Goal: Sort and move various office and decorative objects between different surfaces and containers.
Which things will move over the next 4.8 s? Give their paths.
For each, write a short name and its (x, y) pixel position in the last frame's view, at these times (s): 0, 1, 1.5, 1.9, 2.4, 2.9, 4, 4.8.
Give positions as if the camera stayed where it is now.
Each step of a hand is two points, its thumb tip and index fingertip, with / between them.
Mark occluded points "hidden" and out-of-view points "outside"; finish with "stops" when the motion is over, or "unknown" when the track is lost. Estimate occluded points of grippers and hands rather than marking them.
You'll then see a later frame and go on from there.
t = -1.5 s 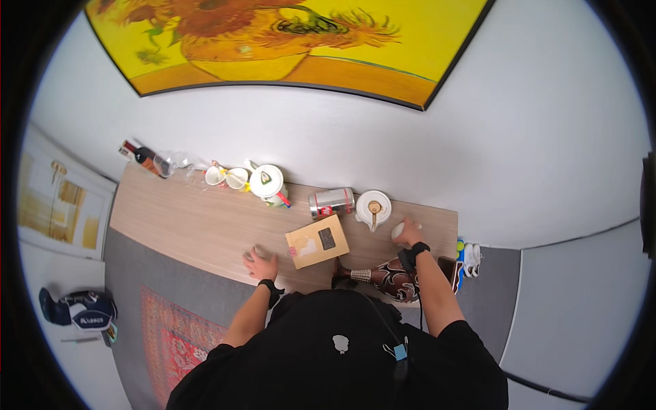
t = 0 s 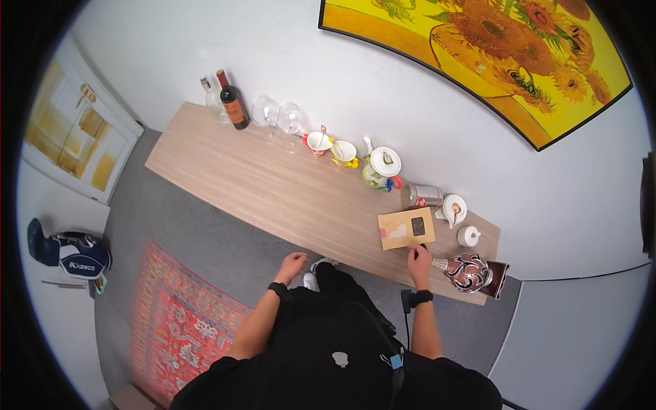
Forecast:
red and white teacup with spoon: (318, 142) (318, 148) (315, 158) (297, 179) (306, 219) (372, 300) outside outside
yellow and white teacup with spoon: (344, 153) (344, 161) (340, 179) (337, 199) (348, 257) (368, 373) outside outside
left hand: (306, 256)/(308, 255) (307, 158)/(309, 137) (312, 168)/(313, 154) (293, 188)/(299, 174) (298, 219)/(310, 210) (364, 295)/(377, 294) outside outside
right hand: (412, 249)/(411, 247) (345, 183)/(348, 176) (334, 198)/(338, 195) (330, 214)/(333, 215) (338, 273)/(340, 271) (346, 371)/(349, 370) outside outside

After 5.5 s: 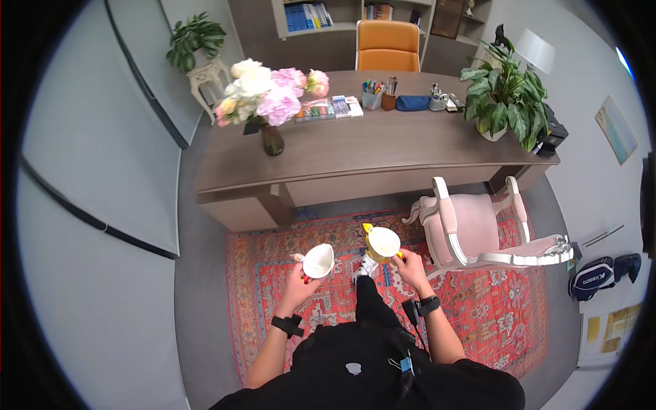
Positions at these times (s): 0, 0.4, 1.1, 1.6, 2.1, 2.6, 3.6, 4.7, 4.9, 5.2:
red and white teacup with spoon: (318, 262) (335, 170) (347, 148) (345, 148) hidden hidden hidden hidden hidden hidden
yellow and white teacup with spoon: (383, 244) (381, 140) (376, 127) (375, 126) (375, 126) hidden hidden hidden hidden hidden
left hand: (321, 278)/(313, 266) (343, 177)/(334, 169) (351, 150)/(342, 143) (350, 172)/(336, 153) (360, 181)/(361, 167) (382, 248)/(385, 248) (428, 398)/(428, 393) outside unknown
right hand: (393, 256)/(392, 255) (386, 169)/(385, 170) (374, 155)/(373, 157) (380, 172)/(386, 168) (396, 292)/(397, 290) (325, 351)/(327, 348) (324, 403)/(322, 399) unknown

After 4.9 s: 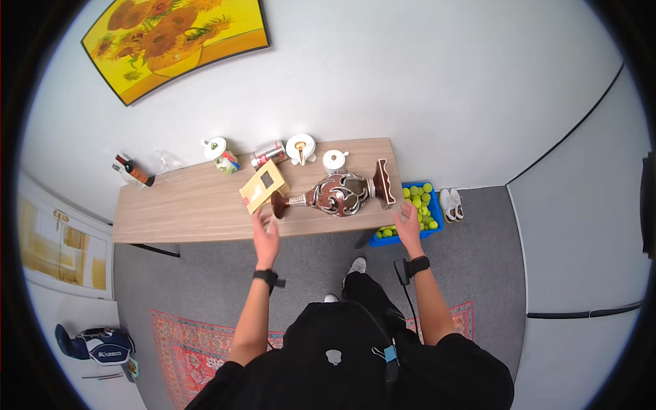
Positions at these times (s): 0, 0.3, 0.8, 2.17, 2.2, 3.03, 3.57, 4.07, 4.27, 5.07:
small white lidded pot: (334, 161) (334, 161) (338, 171) (327, 208) (328, 209) (322, 209) (319, 203) stops
brown and silver patterned vase: (340, 194) (339, 194) (343, 194) (347, 168) (347, 168) (348, 169) (352, 164) stops
left hand: (275, 225)/(260, 211) (315, 171)/(303, 150) (337, 183)/(346, 166) (329, 220)/(329, 196) (329, 222)/(330, 198) (324, 223)/(326, 198) (282, 261)/(275, 250) (285, 341)/(289, 343) (269, 347)/(273, 347) (201, 321)/(206, 323)
right hand: (395, 213)/(403, 204) (380, 197)/(386, 189) (385, 200)/(389, 200) (388, 154)/(390, 154) (387, 153)/(390, 153) (395, 165)/(400, 155) (384, 197)/(383, 189) (286, 221)/(283, 225) (257, 233)/(257, 236) (198, 196)/(199, 187)

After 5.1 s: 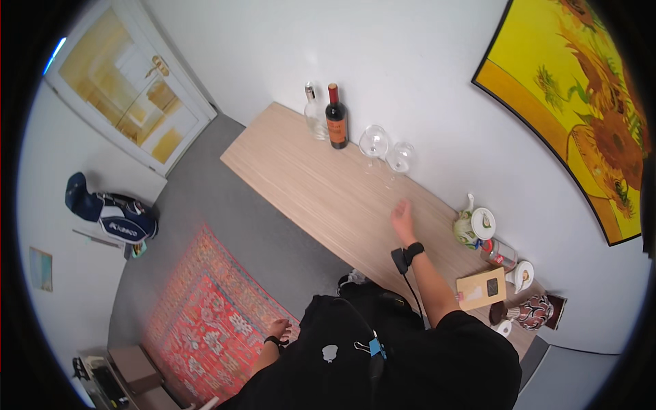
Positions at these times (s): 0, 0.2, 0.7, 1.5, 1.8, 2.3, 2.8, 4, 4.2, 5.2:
clear wine glass: (401, 159) (401, 159) (396, 169) (374, 272) (382, 318) outside outside outside outside hidden
clear wine glass: (374, 143) (374, 143) (374, 143) (378, 148) (383, 157) (407, 336) outside outside outside hidden
left hand: (286, 317)/(287, 318) (268, 287)/(269, 287) (272, 201)/(277, 201) (377, 168)/(376, 156) (380, 169)/(382, 162) (398, 322)/(399, 321) outside outside outside outside
right hand: (392, 209)/(398, 200) (387, 187)/(400, 178) (390, 182)/(395, 181) (368, 277)/(376, 276) (377, 309)/(387, 308) (369, 385)/(380, 383) outside outside outside outside

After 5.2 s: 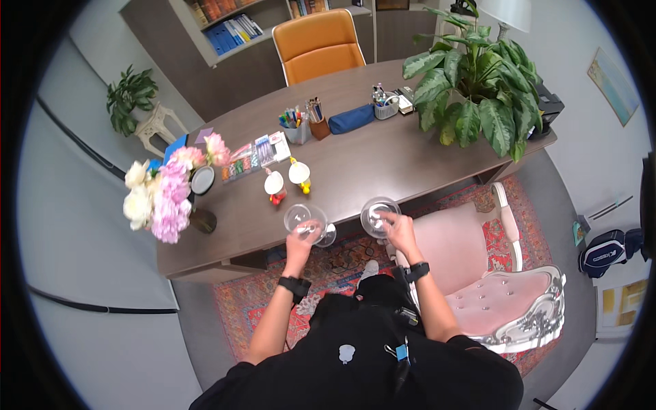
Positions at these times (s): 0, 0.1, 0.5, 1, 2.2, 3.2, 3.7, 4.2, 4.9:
clear wine glass: (380, 217) (373, 196) (365, 157) (353, 156) hidden hidden hidden hidden hidden
clear wine glass: (305, 222) (307, 201) (320, 161) (322, 167) hidden hidden hidden hidden hidden
left hand: (318, 230)/(317, 226) (319, 209)/(318, 206) (328, 168)/(325, 165) (328, 171)/(325, 166) (411, 286)/(410, 289) (436, 351)/(431, 349) (464, 399)/(463, 393) (464, 392)/(462, 387) outside
right hand: (384, 222)/(379, 214) (374, 205)/(372, 198) (359, 165)/(361, 162) (351, 161)/(351, 159) (407, 315)/(408, 311) outside outside outside outside

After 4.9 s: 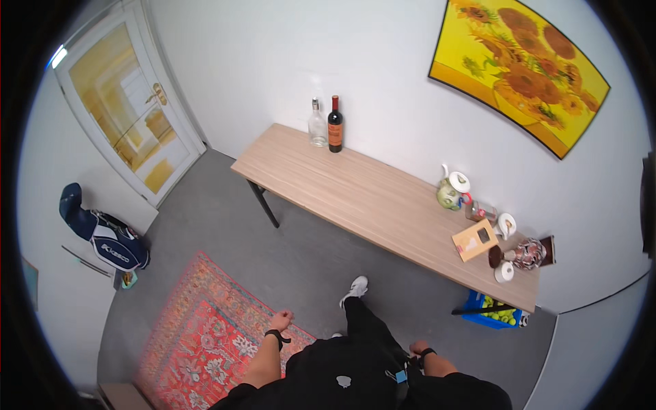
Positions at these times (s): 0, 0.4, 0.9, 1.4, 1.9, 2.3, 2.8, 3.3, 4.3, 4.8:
red wine bottle with orange label: (335, 129) (335, 129) (333, 132) (335, 136) (355, 169) (352, 209) (353, 209) (352, 200) (361, 203) (363, 202)
left hand: (287, 311)/(289, 311) (265, 303)/(267, 305) (260, 227)/(263, 229) (304, 136)/(306, 134) (334, 173)/(335, 157) (330, 193)/(334, 189) (331, 196)/(332, 192) (332, 202)/(330, 208) (328, 175)/(321, 172) (321, 129)/(311, 122)
right hand: (407, 347)/(412, 347) (398, 226)/(399, 230) (333, 121)/(339, 114) (332, 126)/(340, 123) (373, 168)/(377, 169) (385, 213)/(382, 218) (386, 209)/(385, 213) (367, 192)/(374, 189) (362, 204)/(370, 207) (356, 207)/(370, 205)

